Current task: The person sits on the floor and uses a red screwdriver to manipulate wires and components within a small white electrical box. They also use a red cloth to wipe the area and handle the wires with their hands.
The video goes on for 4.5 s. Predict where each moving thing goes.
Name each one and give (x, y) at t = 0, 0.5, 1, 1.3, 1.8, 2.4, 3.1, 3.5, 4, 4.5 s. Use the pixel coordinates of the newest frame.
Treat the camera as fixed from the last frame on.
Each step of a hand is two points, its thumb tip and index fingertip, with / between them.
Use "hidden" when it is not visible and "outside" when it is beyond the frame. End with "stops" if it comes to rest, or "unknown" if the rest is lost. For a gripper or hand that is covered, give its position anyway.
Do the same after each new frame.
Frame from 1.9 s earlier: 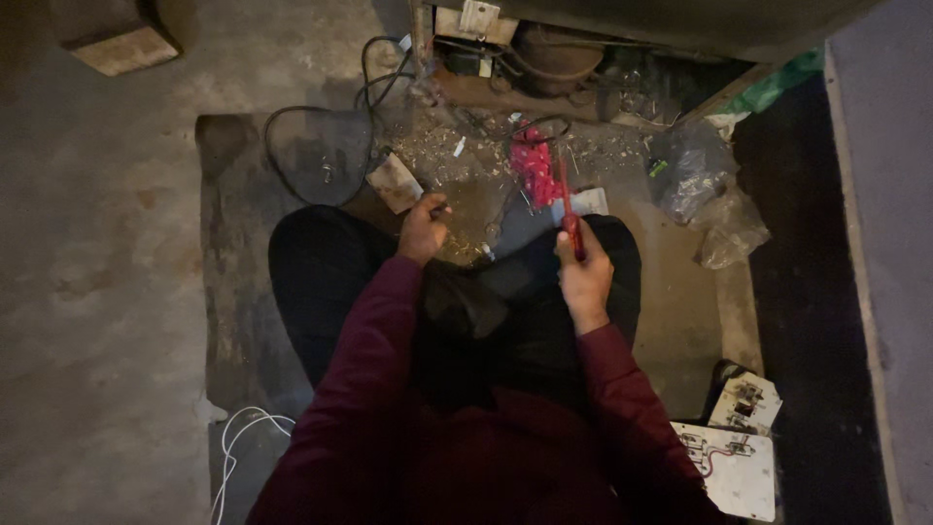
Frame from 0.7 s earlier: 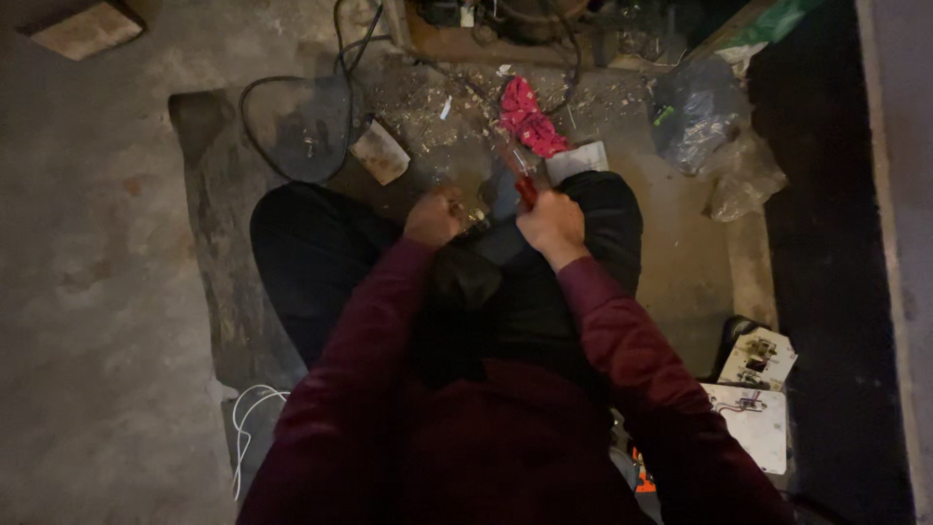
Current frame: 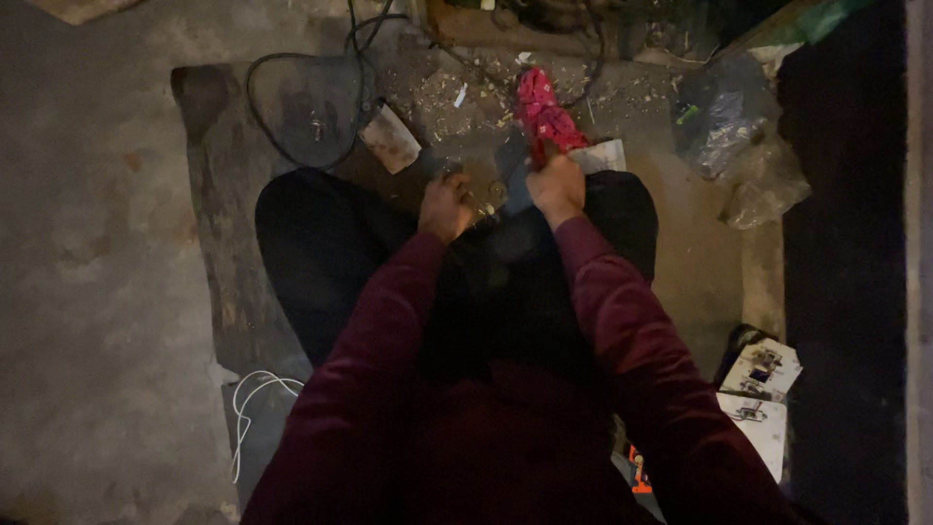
red screwdriver: (535, 146) (534, 127) (517, 128) (517, 131) (528, 131) (517, 128) (626, 129) (675, 148) (648, 158) (674, 139)
left hand: (465, 202)/(466, 180) (468, 196)/(464, 180) (467, 197)/(465, 176) (467, 194)/(465, 176) (465, 197)/(465, 177) (466, 204)/(466, 181) (546, 174)/(554, 141) (610, 109)/(628, 56) (599, 123)/(618, 67) (566, 126)/(576, 72)
right hand: (526, 163)/(542, 162) (524, 155)/(539, 144) (516, 161)/(528, 134) (518, 163)/(528, 130) (528, 156)/(541, 120) (524, 154)/(542, 121) (600, 145)/(629, 119) (625, 160)/(653, 139) (600, 157)/(626, 131) (618, 147)/(645, 133)

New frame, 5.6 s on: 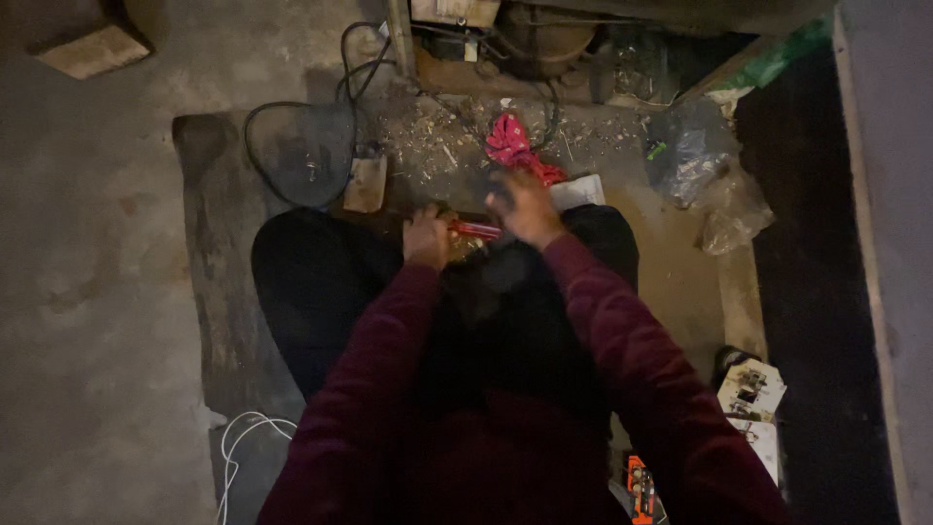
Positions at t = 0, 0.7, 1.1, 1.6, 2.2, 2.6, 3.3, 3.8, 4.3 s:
red screwdriver: (466, 227) (454, 216) (454, 219) (446, 212) (452, 246) stops
black power cord with plug and wire ends: (353, 102) (352, 103) (351, 111) (341, 106) (344, 121) (336, 149) (348, 141) (355, 129) (353, 130)
red patterned cloth: (515, 149) (515, 149) (502, 159) (486, 195) stops
left hand: (461, 246)/(452, 217) (449, 239)/(434, 206) (448, 225)/(443, 209) (445, 229)/(434, 201) (462, 203)/(445, 219) (399, 252)/(390, 245) (465, 264)/(464, 259) (461, 202)/(470, 197) (439, 200)/(445, 189)
right hand: (489, 200)/(492, 171) (511, 116)/(533, 109) (496, 130)/(503, 133) (470, 155)/(474, 173) (563, 191)/(556, 230) (531, 206)/(522, 236) (550, 207)/(531, 209) (487, 238)/(473, 250) (501, 222)/(491, 236)

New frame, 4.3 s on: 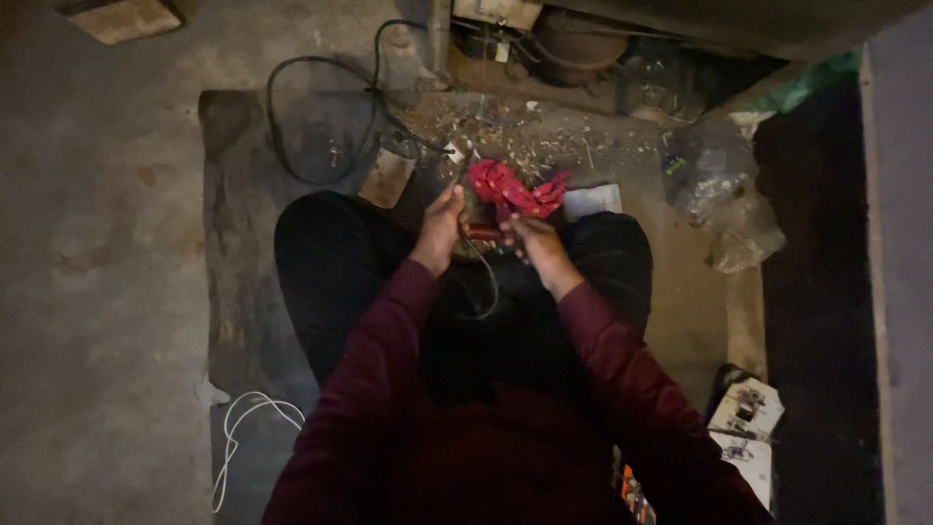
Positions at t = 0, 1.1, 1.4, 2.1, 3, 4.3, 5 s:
black power cord with plug and wire ends: (380, 114) (384, 137) (385, 133) (382, 132) (385, 141) stops
left hand: (459, 190)/(464, 180) (495, 227)/(494, 212) (494, 227)/(495, 215) (484, 225)/(480, 216) (471, 215)/(468, 198) (477, 220)/(480, 206) (480, 224)/(481, 209)
right hand: (517, 216)/(505, 230) (509, 178)/(518, 160) (505, 175)/(507, 165) (516, 166)/(513, 161) (525, 204)/(518, 204) (530, 203)/(533, 199) (546, 196)/(539, 190)

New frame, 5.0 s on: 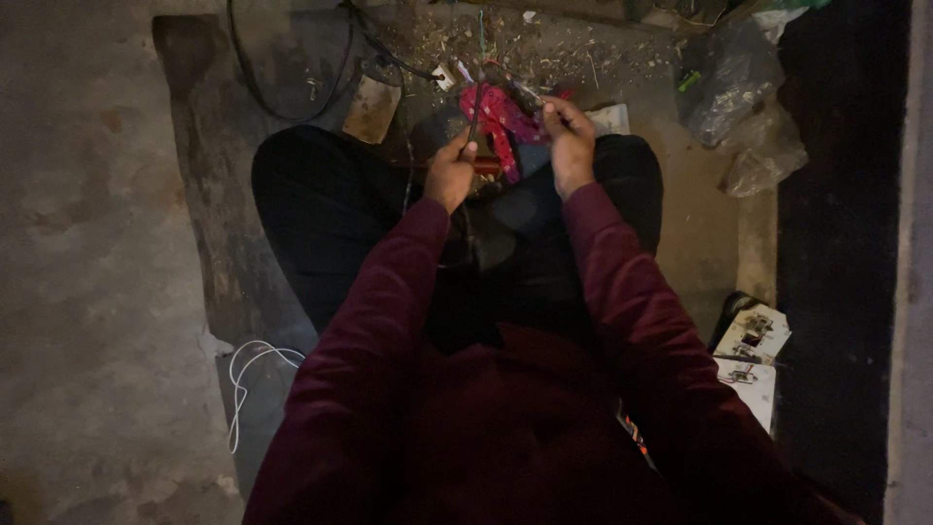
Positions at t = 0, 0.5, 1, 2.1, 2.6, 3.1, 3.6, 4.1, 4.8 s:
black power cord with plug and wire ends: (367, 47) (368, 44) (363, 40) (368, 32) (373, 29) (373, 33) (374, 32) (371, 38) (366, 41)
left hand: (474, 143)/(475, 126) (477, 141)/(477, 124) (477, 145)/(481, 127) (514, 97)/(521, 75) (488, 83)/(497, 64) (476, 90)/(484, 82) (476, 102)/(482, 87) (447, 107)/(441, 90) (469, 122)/(471, 111)
right hand: (547, 106)/(539, 100) (551, 106)/(539, 100) (544, 107)/(541, 87) (514, 104)/(512, 102) (513, 98)/(510, 90) (514, 100)/(512, 91) (511, 102)/(509, 90) (520, 99)/(514, 92) (516, 109)/(510, 100)

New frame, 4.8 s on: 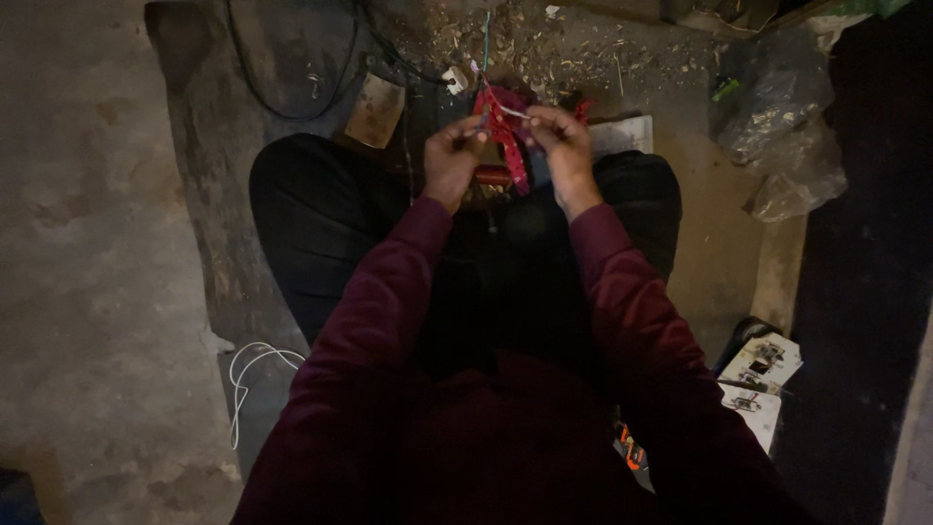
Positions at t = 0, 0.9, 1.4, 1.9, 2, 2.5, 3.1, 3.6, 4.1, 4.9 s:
left hand: (483, 134)/(486, 121) (490, 149)/(494, 109) (485, 146)/(494, 107) (501, 129)/(519, 99) (503, 112)/(507, 100) (512, 113)/(514, 97) (460, 77)/(467, 76) (501, 98)/(496, 87) (486, 90)/(485, 86) (491, 90)/(493, 86)
right hand: (534, 125)/(529, 114) (529, 121)/(527, 106) (519, 127)/(520, 110) (524, 122)/(521, 109) (521, 126)/(525, 104) (513, 124)/(515, 112) (575, 97)/(577, 99) (538, 101)/(540, 88) stops

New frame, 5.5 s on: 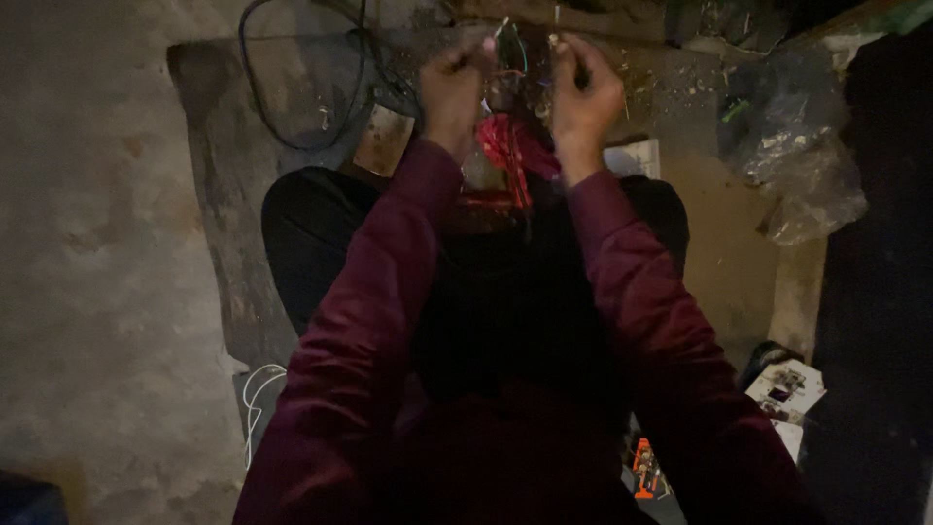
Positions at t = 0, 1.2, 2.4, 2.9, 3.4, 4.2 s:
black power cord with plug and wire ends: (375, 79) (374, 70) (367, 62) (365, 65) (366, 67) (363, 34)
left hand: (481, 56)/(483, 45) outside outside outside outside (496, 36)/(492, 26)
right hand: (564, 52)/(566, 38) outside outside unknown

